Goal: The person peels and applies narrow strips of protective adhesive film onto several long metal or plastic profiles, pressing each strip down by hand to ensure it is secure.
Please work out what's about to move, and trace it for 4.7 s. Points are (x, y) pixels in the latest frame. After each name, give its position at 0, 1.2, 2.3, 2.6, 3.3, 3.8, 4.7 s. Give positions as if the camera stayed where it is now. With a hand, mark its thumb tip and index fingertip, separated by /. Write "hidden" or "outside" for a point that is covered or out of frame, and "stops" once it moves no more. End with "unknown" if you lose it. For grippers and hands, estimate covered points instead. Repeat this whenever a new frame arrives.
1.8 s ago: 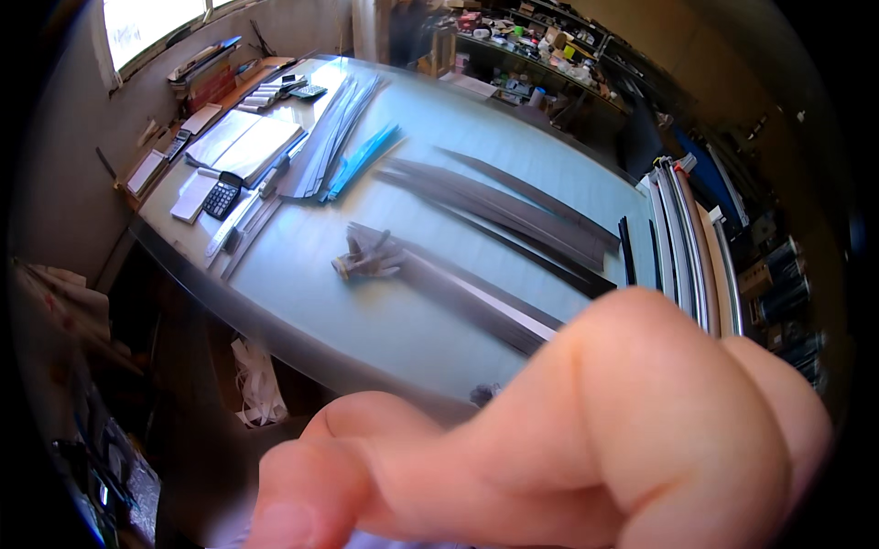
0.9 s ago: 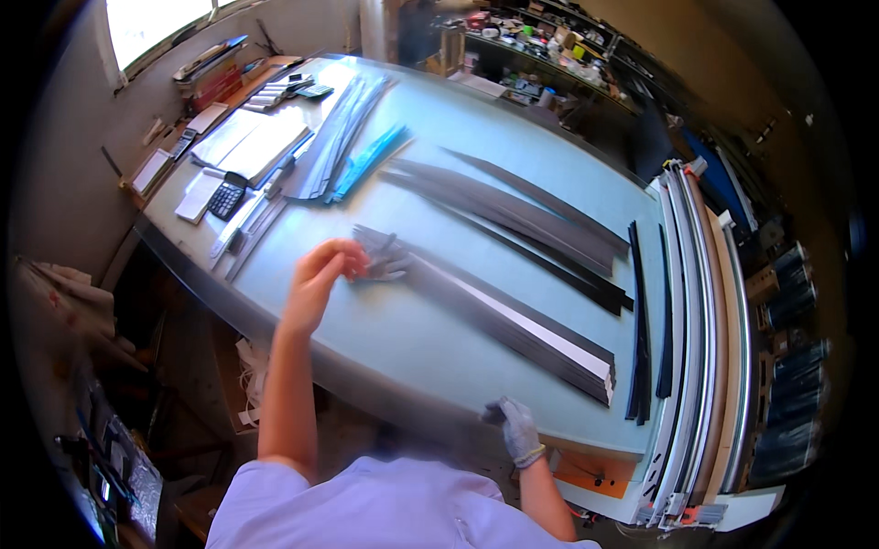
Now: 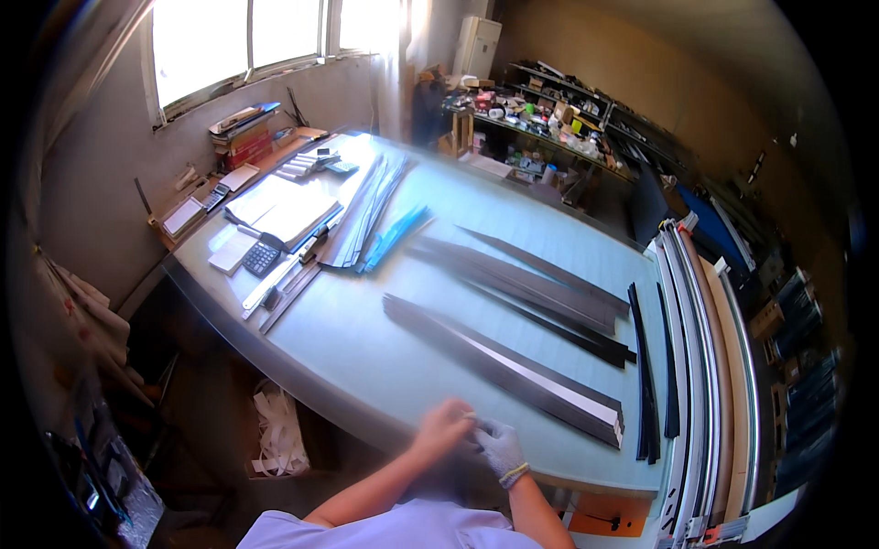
left hand: (469, 421)/(469, 412) outside (489, 421)/(484, 420) (494, 437)/(490, 432) (475, 424)/(485, 421) (523, 393)/(530, 391) (499, 418)/(501, 421)
right hand: (474, 426)/(468, 420) (504, 433)/(498, 427) (519, 429)/(500, 430) (527, 435)/(533, 426) (494, 442)/(498, 444) (486, 436)/(486, 432) (437, 428)/(440, 421)

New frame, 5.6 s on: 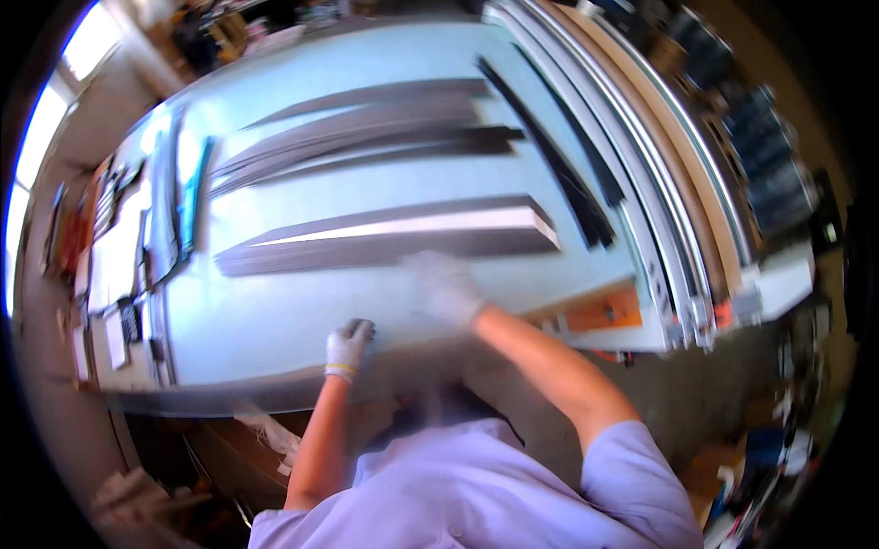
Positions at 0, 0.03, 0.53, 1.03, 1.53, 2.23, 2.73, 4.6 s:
stack of tapered gray and white strips: (391, 233) (391, 233) (368, 251) (392, 282) (353, 268) (302, 217) (366, 257) (360, 252)
left hand: (365, 325)/(367, 326) (369, 323)/(372, 326) (383, 322)/(383, 322) (436, 329)/(431, 317) (307, 266)/(321, 249) (288, 147)/(273, 144) (369, 265)/(384, 226) (311, 277)/(315, 279)
right hand: (410, 310)/(405, 269) (429, 301)/(422, 247) (449, 274)/(420, 224) (472, 319)/(451, 266) (409, 276)/(378, 248) (404, 299)/(390, 245) (515, 321)/(514, 306) (357, 292)/(324, 278)

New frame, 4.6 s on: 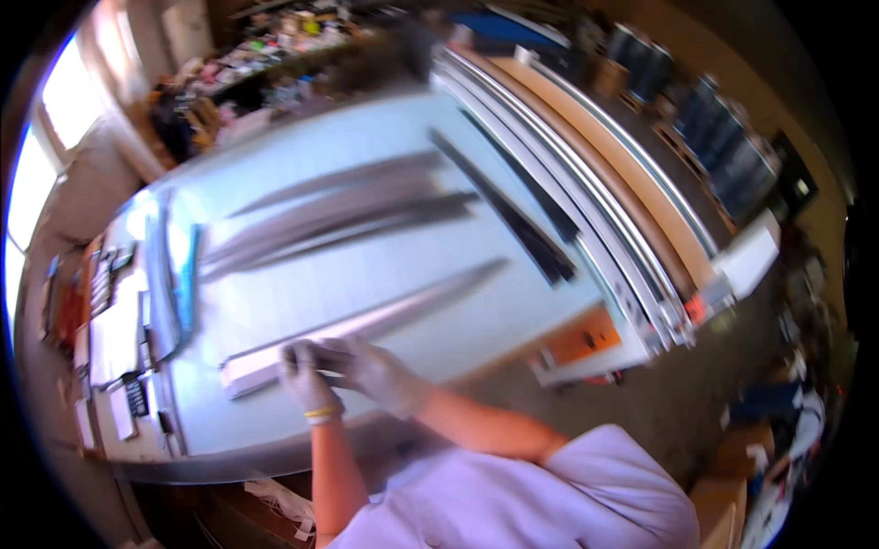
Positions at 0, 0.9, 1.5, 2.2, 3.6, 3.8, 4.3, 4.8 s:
left hand: (307, 344)/(311, 345) (299, 370)/(294, 368) (285, 368)/(303, 359) (193, 451)/(204, 448) (195, 451)/(206, 445) (192, 439)/(203, 435) (212, 457)/(223, 452) (206, 452)/(220, 449)
right hand: (348, 351)/(319, 342) (338, 336)/(313, 359) (291, 371)/(292, 330) (549, 472)/(545, 469) (416, 496)/(411, 490) (389, 532)/(387, 528) outside outside

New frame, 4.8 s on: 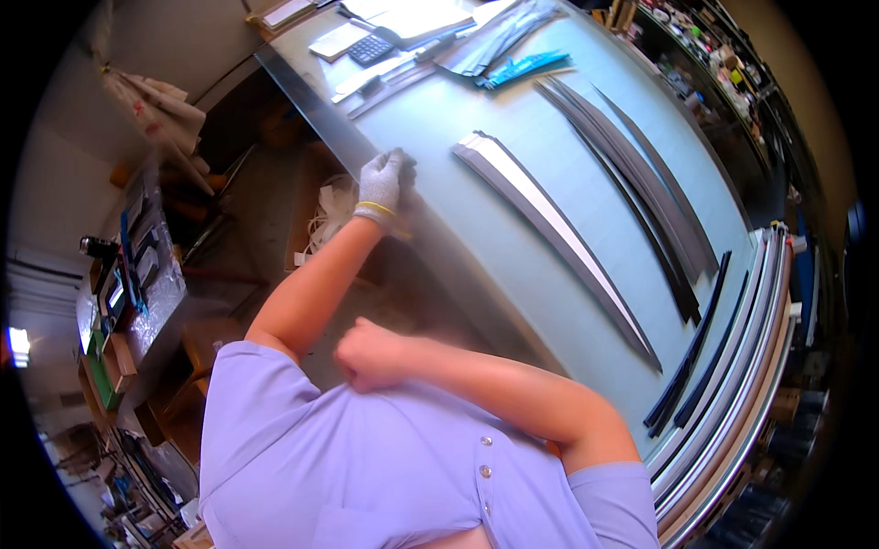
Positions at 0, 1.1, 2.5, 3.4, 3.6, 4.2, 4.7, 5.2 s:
left hand: (399, 149)/(410, 163) (487, 179)/(490, 194) (513, 231)/(528, 242) (546, 284)/(548, 285) (551, 291)/(552, 280) (575, 352)/(574, 349) (589, 363)/(589, 360) (583, 370)/(586, 365)
right hand: (366, 383)/(363, 379) outside/(537, 545) (531, 354)/(529, 341) (596, 363)/(588, 357) (601, 364)/(596, 356) (593, 349)/(585, 324) (617, 284)/(603, 255) (610, 265)/(623, 253)

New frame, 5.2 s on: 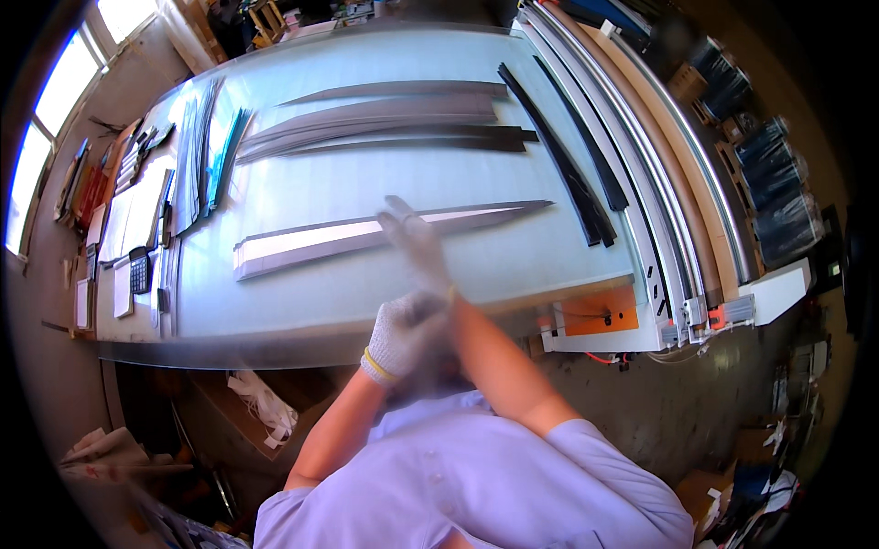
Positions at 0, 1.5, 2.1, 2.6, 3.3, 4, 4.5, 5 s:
stack of tapered gray and white strips: (382, 231) (382, 231) (382, 231) (382, 231) (382, 231) (396, 262) stops
left hand: (444, 317)/(446, 309) (368, 316)/(368, 314) (422, 317)/(414, 314) (507, 274)/(508, 274) (502, 236)/(498, 235) (421, 263)/(407, 230) (432, 271)/(416, 235) (505, 293)/(502, 254)
right hand: (374, 224)/(388, 195) (352, 274)/(350, 279) (417, 276)/(410, 284) (500, 302)/(501, 299) (547, 272)/(544, 269) (640, 280)/(643, 278) (634, 270)/(640, 261) (534, 255)/(535, 250)

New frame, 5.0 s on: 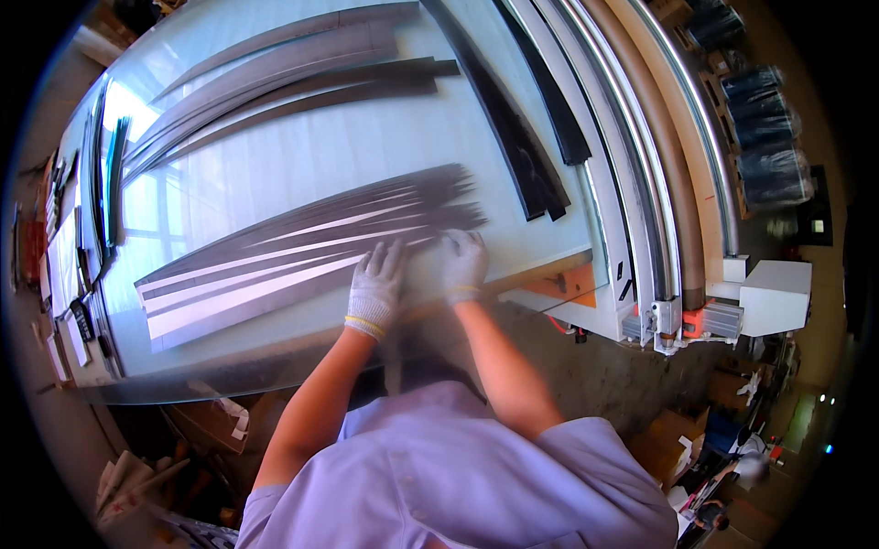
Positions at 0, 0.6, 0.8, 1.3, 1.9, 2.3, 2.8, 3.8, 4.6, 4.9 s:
single tapered gray strip: (309, 288) (309, 288) (309, 288) (316, 292) (308, 300) (301, 319) (253, 333) (248, 338) (287, 344) (287, 344)
white tapered film strip: (268, 288) (268, 288) (268, 288) (278, 296) (266, 309) (248, 336) (207, 347) (201, 409) hidden hidden
left hand: (412, 292)/(404, 245) (421, 292)/(416, 247) (420, 289)/(417, 246) (411, 284)/(413, 247) (374, 253)/(371, 250) (158, 458)/(160, 453) (257, 338)/(242, 308) (206, 420)/(217, 422) (251, 327)/(233, 297) (376, 313)/(381, 268)
right hand: (447, 241)/(449, 233) (446, 249)/(448, 243) (441, 252)/(444, 245) (429, 256)/(432, 249) (431, 258)/(433, 253) (458, 265)/(460, 263) (288, 320)/(288, 315) (305, 333)/(300, 329) (424, 288)/(430, 285) (468, 251)/(473, 250)

